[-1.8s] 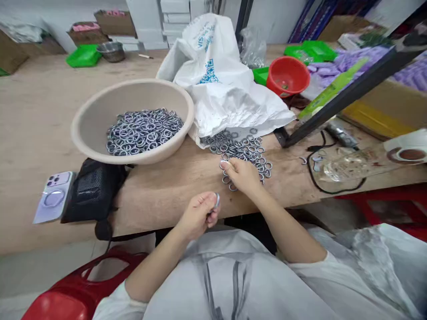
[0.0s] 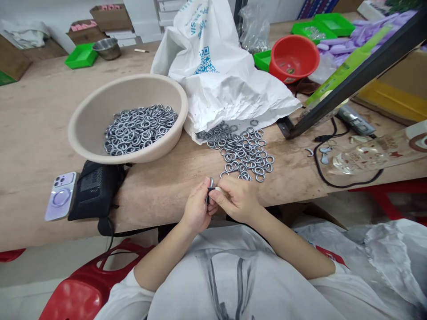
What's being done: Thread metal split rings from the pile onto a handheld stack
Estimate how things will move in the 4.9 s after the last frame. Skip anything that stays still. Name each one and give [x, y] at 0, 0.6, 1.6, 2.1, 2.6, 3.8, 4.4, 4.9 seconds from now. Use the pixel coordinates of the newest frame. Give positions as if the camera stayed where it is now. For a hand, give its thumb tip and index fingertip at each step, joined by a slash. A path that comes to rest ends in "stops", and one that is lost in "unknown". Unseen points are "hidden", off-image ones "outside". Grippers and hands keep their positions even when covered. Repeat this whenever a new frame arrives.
small white-handled blade tool: [213, 189] [224, 174] [230, 172] [229, 170] [232, 177] [216, 188] [262, 143] [275, 159]
stack of metal rings: [210, 190] [194, 195] [216, 191] [228, 210] [196, 196] [208, 198] hidden hidden
left hand: [210, 177]/[210, 193] [198, 181]/[203, 186] [218, 181]/[216, 197] [225, 195]/[219, 213] [200, 178]/[202, 185] [212, 187]/[210, 203] [158, 116]/[150, 110] [221, 166]/[221, 152]
right hand: [210, 192]/[221, 200] [218, 176]/[222, 172] [227, 176]/[220, 185] [227, 173]/[233, 189] [224, 182]/[229, 180] [212, 190]/[227, 201] [257, 143]/[254, 148] [271, 160]/[267, 160]

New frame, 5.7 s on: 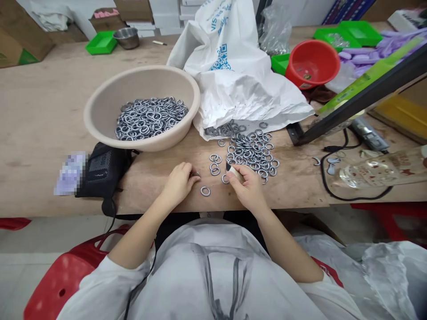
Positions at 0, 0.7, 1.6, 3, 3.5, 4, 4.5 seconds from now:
small white-handled blade tool: [233, 171] [224, 182] [220, 187] [218, 167] [227, 171] [214, 185] [224, 159]
stack of metal rings: hidden [212, 181] [185, 190] [192, 191] [216, 186] [207, 187] [208, 201]
left hand: [198, 178]/[196, 177] [214, 176]/[212, 195] [188, 182]/[193, 185] [196, 186]/[199, 184] [217, 180]/[217, 192] [212, 177]/[207, 189] [211, 186]/[205, 201]
right hand: [227, 173]/[225, 173] [223, 181]/[223, 188] [208, 191]/[211, 191] [214, 172]/[217, 170] [215, 174]/[218, 175] [212, 185]/[218, 195] [219, 163]/[223, 178]

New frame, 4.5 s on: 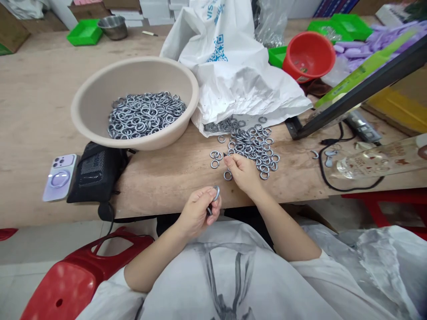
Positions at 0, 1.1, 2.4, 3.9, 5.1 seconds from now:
small white-handled blade tool: [227, 156] [222, 185] [235, 183] [218, 189] [229, 172]
stack of metal rings: [213, 199] [215, 188] [217, 184] [213, 188] [212, 168]
left hand: [216, 184]/[210, 200] [219, 176]/[214, 189] [221, 178]/[217, 189] [215, 173]/[213, 189] [214, 166]/[215, 180]
right hand: [222, 160]/[226, 175] [220, 190]/[227, 198] [235, 187]/[233, 190] [214, 193]/[222, 197] [216, 173]/[217, 176]

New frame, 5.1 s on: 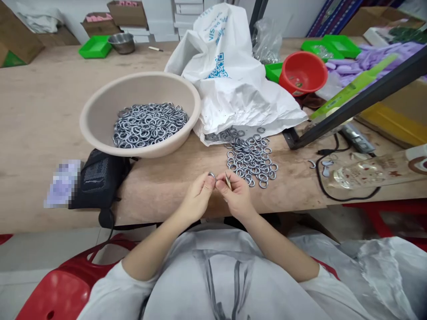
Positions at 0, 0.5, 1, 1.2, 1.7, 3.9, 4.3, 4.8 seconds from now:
small white-handled blade tool: [228, 181] [220, 190] [229, 180] [229, 179] [231, 183] [228, 181] [233, 190] [238, 192]
stack of metal rings: [211, 177] [215, 188] [207, 187] [205, 188] [218, 193] hidden hidden hidden
metal split ring: hidden hidden hidden hidden hidden [224, 215] [229, 200] [228, 195]
left hand: [214, 175]/[215, 188] [214, 184]/[213, 196] [208, 186]/[211, 185] [208, 186]/[209, 185] [218, 183]/[223, 199] unknown
right hand: [216, 182]/[217, 184] [216, 196]/[220, 206] [225, 184]/[226, 179] [224, 184]/[225, 175] [219, 186]/[219, 186] [216, 187]/[220, 187] [223, 197]/[229, 191] [226, 193]/[228, 198]

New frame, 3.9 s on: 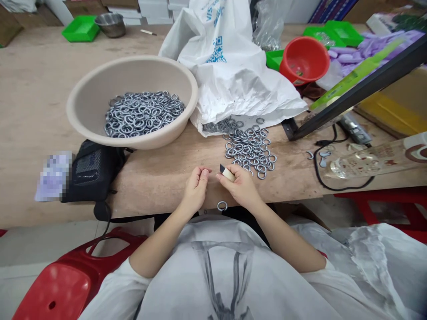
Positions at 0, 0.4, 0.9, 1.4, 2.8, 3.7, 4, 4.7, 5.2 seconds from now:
small white-handled blade tool: [227, 172] [232, 182] [237, 183] [231, 173] [240, 134] [238, 154] [231, 167] [219, 180] [220, 176]
stack of metal rings: hidden hidden hidden [219, 187] [203, 184] hidden hidden [210, 181] [193, 188]
metal split ring: [222, 206] [227, 191] [227, 186] hidden hidden hidden hidden hidden hidden
right hand: [215, 178]/[218, 178] [221, 189]/[227, 183] [225, 184]/[226, 190] [218, 180]/[219, 169] [234, 138]/[236, 135] [237, 156]/[232, 153] [220, 168]/[221, 173] [220, 183]/[220, 191] [217, 179]/[220, 177]

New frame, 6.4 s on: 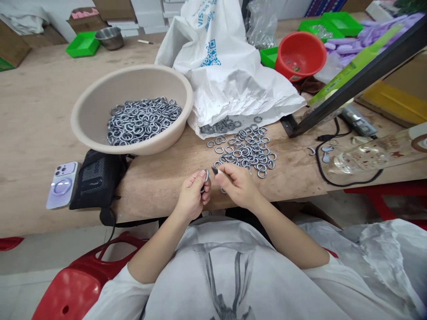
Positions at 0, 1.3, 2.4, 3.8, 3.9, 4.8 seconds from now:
small white-handled blade tool: [216, 171] [234, 186] [226, 185] [228, 172] [223, 177] [220, 166]
stack of metal rings: [205, 180] [217, 185] [195, 190] [218, 174] [216, 175] [204, 187]
left hand: [210, 170]/[206, 183] [221, 181]/[218, 188] [201, 177]/[202, 185] [222, 169]/[220, 178] [218, 174]/[216, 186] [204, 182]/[207, 195]
right hand: [214, 173]/[216, 179] [222, 187]/[223, 184] [219, 189]/[223, 181] [217, 180]/[216, 171] [213, 187]/[212, 179] [215, 168]/[220, 168]

